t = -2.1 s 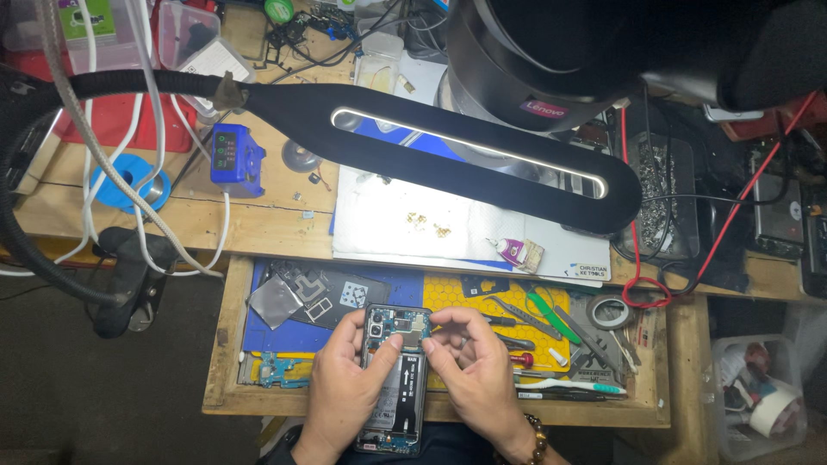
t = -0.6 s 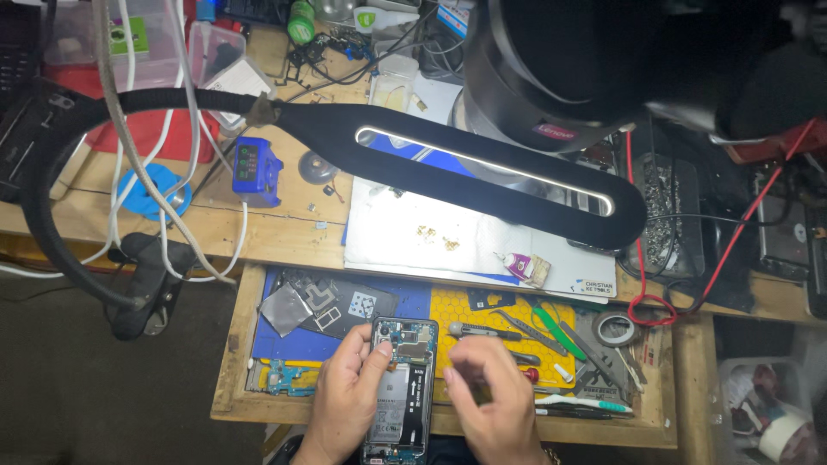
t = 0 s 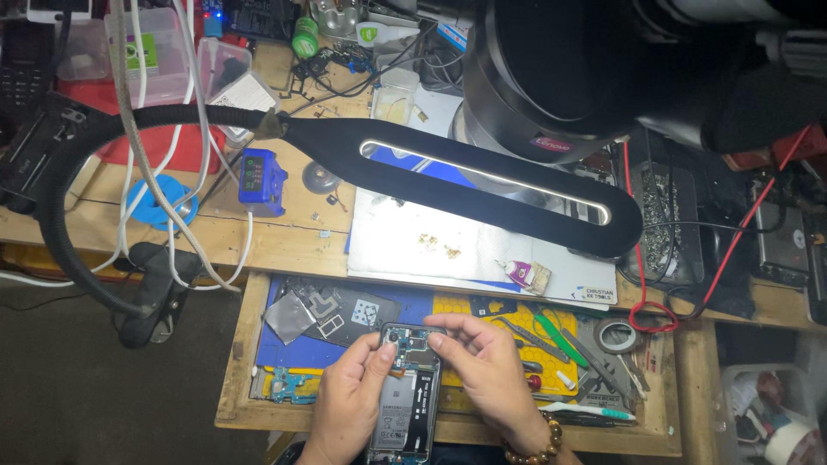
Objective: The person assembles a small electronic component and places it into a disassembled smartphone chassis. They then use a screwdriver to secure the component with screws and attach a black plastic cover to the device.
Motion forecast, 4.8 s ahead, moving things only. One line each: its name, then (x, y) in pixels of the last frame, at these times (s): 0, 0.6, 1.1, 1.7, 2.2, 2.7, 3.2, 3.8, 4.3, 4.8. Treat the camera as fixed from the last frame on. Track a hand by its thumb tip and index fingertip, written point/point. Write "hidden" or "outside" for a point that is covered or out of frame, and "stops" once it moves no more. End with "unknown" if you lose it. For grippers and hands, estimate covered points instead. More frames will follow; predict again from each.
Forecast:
left hand: (390, 346)/(402, 346) (396, 356)/(407, 346) (397, 358)/(409, 350) (400, 363)/(405, 351) (401, 379)/(406, 344) (403, 375)/(406, 342) (399, 376)/(404, 342) (401, 371)/(406, 345) (419, 382)/(411, 348) (424, 383)/(407, 351)
right hand: (434, 339)/(426, 323) (423, 339)/(419, 332) (425, 339)/(421, 330) (424, 341)/(415, 325) (419, 351)/(414, 322) (430, 345)/(423, 317) (426, 344)/(420, 318) (430, 355)/(423, 318) (437, 375)/(438, 325) (434, 370)/(434, 337)

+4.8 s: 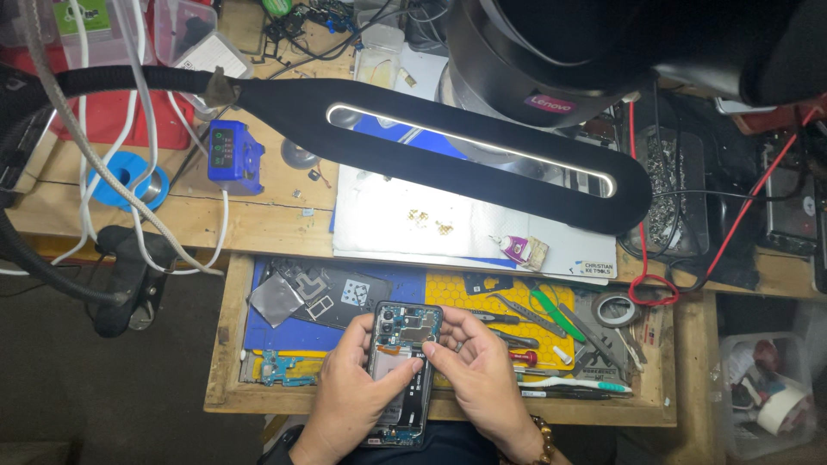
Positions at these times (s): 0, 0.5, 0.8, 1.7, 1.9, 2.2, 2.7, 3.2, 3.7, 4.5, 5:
left hand: (417, 361)/(400, 328) (413, 354)/(398, 324) (408, 346)/(394, 330) (408, 344)/(395, 329) (410, 340)/(398, 324) (410, 339)/(398, 325) (410, 333)/(399, 323) (410, 337)/(399, 323) (412, 336)/(387, 322) (410, 337)/(386, 326) (402, 331)/(384, 317)
right hand: (428, 346)/(428, 313) (424, 344)/(425, 313) (421, 346)/(421, 317) (426, 348)/(421, 319) (425, 347)/(420, 321) (425, 343)/(418, 322) stops

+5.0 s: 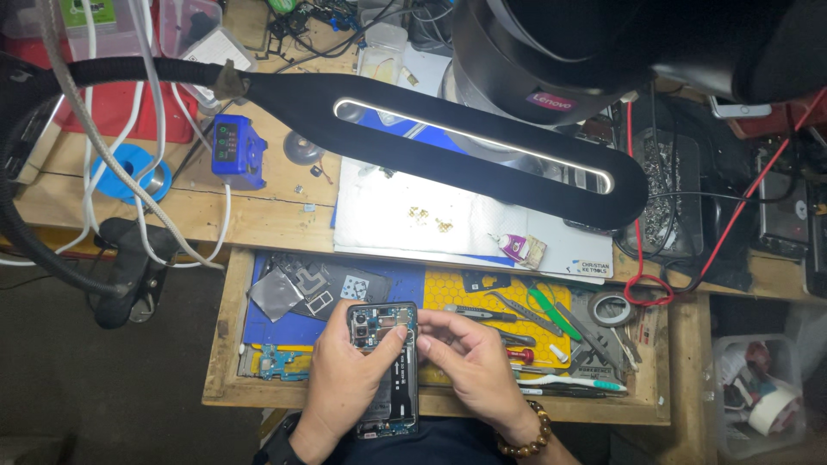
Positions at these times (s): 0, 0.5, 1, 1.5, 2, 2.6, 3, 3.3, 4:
left hand: (401, 327)/(383, 313) (402, 325)/(381, 311) (402, 334)/(377, 306) (402, 336)/(372, 304) (404, 338)/(369, 301) (413, 338)/(372, 303) (412, 334)/(375, 304) (414, 337)/(381, 309) (413, 340)/(383, 312)
right hand: (423, 344)/(411, 319) (421, 338)/(419, 305) (425, 331)/(415, 321) (429, 333)/(413, 328) (429, 339)/(410, 333) (426, 340)/(411, 324) (427, 331)/(425, 314) stops

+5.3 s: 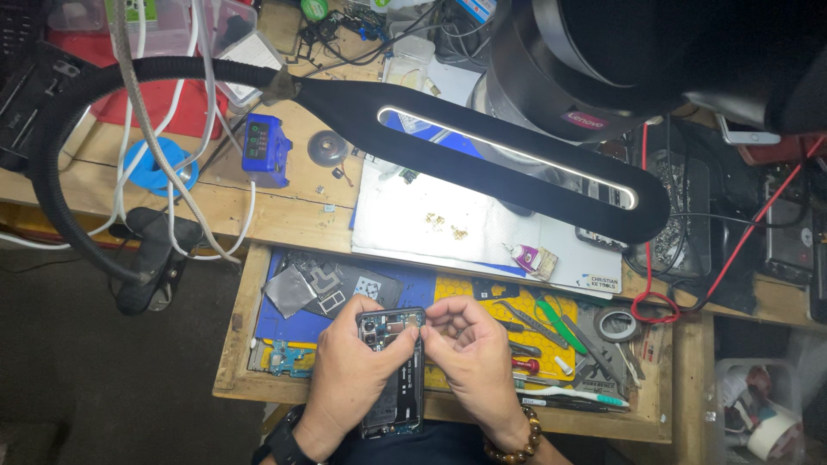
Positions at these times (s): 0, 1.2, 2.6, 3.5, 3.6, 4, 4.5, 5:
curved metal tweezers: (534, 324) hidden (437, 345) (434, 345) (434, 346) (434, 348) (435, 349) (444, 336)
right hand: (424, 331)/(428, 313) (471, 343)/(471, 332) (444, 357)/(447, 342) (440, 362)/(439, 341) (441, 362)/(439, 342) (439, 364)/(439, 345) (439, 362)/(439, 345) (418, 341)/(419, 330)

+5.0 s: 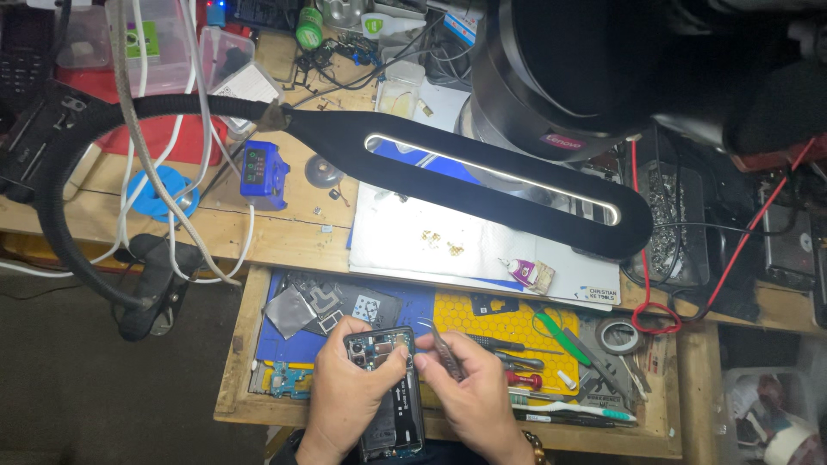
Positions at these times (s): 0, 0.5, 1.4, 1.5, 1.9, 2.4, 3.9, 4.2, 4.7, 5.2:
opened smartphone chassis: (384, 394) (391, 393) (404, 383) (403, 382) (403, 383) (406, 381) (412, 390) (319, 353) (297, 348) (289, 373)
curved metal tweezers: (445, 353) (443, 345) (451, 332) (452, 331) (451, 333) (503, 335) (519, 346) stops
left hand: (403, 349)/(379, 343) (407, 358)/(383, 344) (407, 379)/(404, 331) (402, 378)/(404, 329) (399, 368)/(409, 329) (406, 374)/(412, 332) (407, 382)/(411, 341) (320, 343)/(318, 306) (291, 335)/(293, 298) (281, 358)/(284, 313)
right hand: (420, 359)/(420, 347) (419, 354)/(419, 354) (423, 344)/(416, 329) (425, 342)/(417, 328) (426, 344)/(419, 333) (504, 346)/(504, 327) outside (457, 431)/(465, 416) (451, 446)/(459, 417) outside/(459, 442)

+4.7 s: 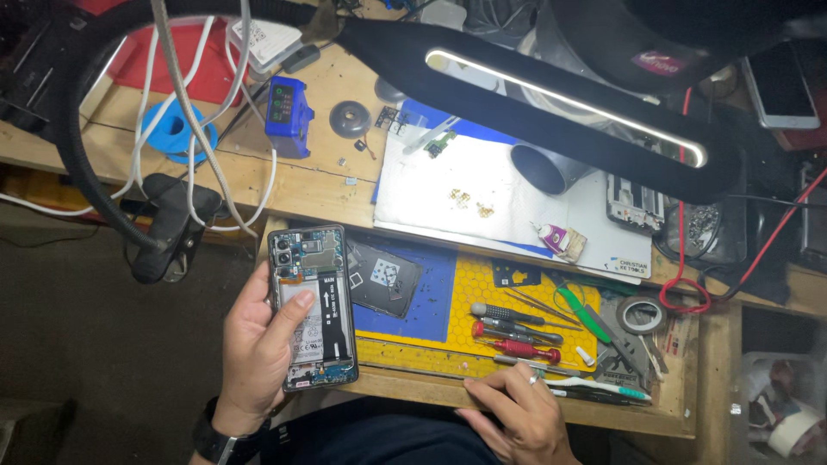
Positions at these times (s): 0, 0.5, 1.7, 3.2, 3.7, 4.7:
opened smartphone chassis: (313, 307) (304, 331) (299, 335) (290, 336) (269, 335) (291, 333)
dark screwdriver with red cap: (513, 335) (513, 335) (512, 350) (521, 367) (521, 367) (504, 369)
left hand: (308, 293)/(309, 257) (298, 316)/(300, 272) (293, 320)/(297, 278) (283, 319)/(292, 280) (263, 331)/(264, 288) (284, 320)/(290, 280)
right hand: (462, 413)/(472, 385) (459, 438)/(470, 409) (511, 363)/(515, 329) (595, 349)/(600, 337) (656, 349)/(647, 332) (499, 378)/(503, 363)

